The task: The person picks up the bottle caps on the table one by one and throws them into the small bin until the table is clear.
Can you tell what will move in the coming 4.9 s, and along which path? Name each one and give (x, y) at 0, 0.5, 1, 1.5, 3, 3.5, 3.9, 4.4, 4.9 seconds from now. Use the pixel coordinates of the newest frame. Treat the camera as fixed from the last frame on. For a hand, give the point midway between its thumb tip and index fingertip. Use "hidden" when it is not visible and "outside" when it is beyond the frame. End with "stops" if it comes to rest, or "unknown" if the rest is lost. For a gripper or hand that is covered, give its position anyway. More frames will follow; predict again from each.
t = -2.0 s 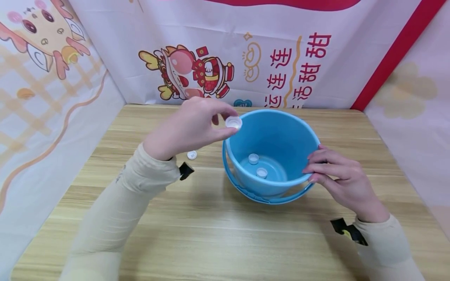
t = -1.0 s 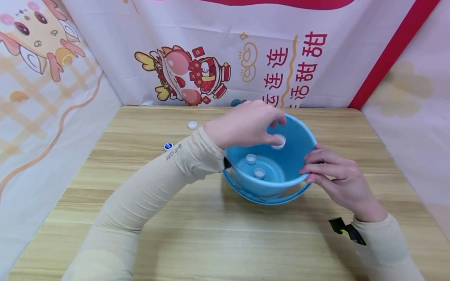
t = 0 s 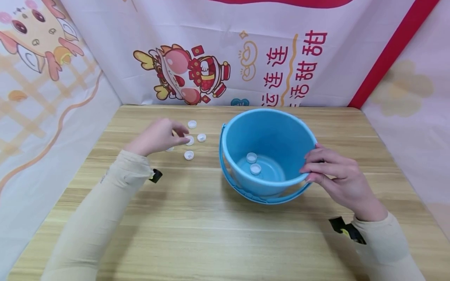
white bottle cap: (189, 155) (189, 155) (189, 154) (188, 149) (232, 125) (242, 131) (253, 137) (260, 175) (260, 175)
left hand: (187, 139) (186, 155) (188, 156) (189, 151) (234, 125) (244, 132) (254, 139) (251, 141) (232, 144)

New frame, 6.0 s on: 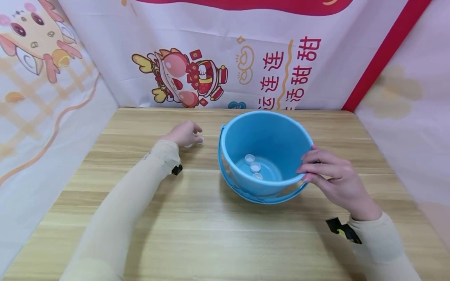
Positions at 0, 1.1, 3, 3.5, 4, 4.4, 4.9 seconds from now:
white bottle cap: (200, 140) (196, 132) (229, 146) (247, 128) (257, 119) (250, 175) hidden
left hand: (199, 137) (197, 133) (233, 148) (251, 131) (260, 122) (254, 125) (209, 118)

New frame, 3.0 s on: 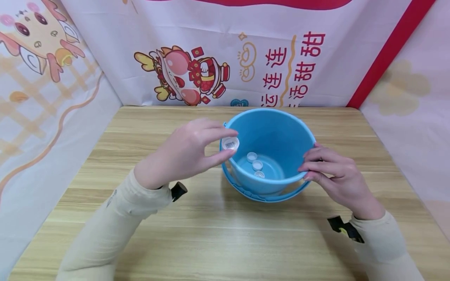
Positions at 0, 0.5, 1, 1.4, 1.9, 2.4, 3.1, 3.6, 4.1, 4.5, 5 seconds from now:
white bottle cap: (230, 144) (248, 125) (258, 117) (251, 174) hidden hidden hidden hidden hidden hidden hidden
blue-topped bottle cap: hidden hidden hidden hidden (168, 147) (168, 147) (168, 146) (169, 146) (173, 144) (182, 131) (210, 124)
left hand: (233, 146) (251, 128) (261, 120) (255, 123) (210, 116) (167, 136) (168, 148) (169, 149) (173, 146) (183, 134) (210, 127)

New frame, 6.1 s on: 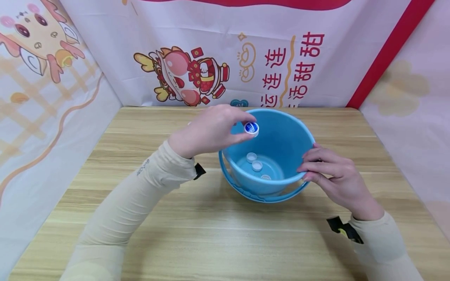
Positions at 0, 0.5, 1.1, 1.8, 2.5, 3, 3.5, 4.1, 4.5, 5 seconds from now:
blue-topped bottle cap: (252, 129) (253, 128) (259, 162) stops
white bottle cap: (189, 141) (189, 141) (189, 141) (189, 141) (189, 141) (190, 139) (190, 139) (206, 110) (234, 116) (253, 128)
left hand: (251, 132) (252, 132) (252, 130) (206, 119) (187, 140) (188, 137) (189, 140) (206, 111) (234, 117) (253, 131)

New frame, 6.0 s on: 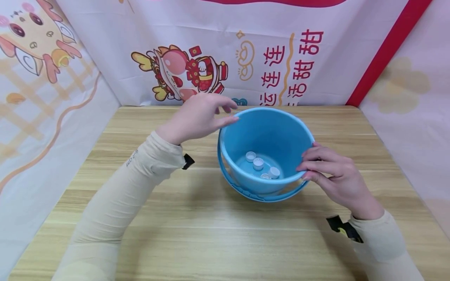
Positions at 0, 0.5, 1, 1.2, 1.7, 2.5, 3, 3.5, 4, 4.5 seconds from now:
white bottle cap: (190, 124) (190, 124) (190, 124) (190, 124) (191, 124) (196, 105) (247, 103) (271, 127) (277, 145) (270, 161)
left hand: (233, 116) (203, 111) (190, 119) (188, 121) (190, 122) (200, 106) (250, 104) (276, 129) (286, 131) unknown

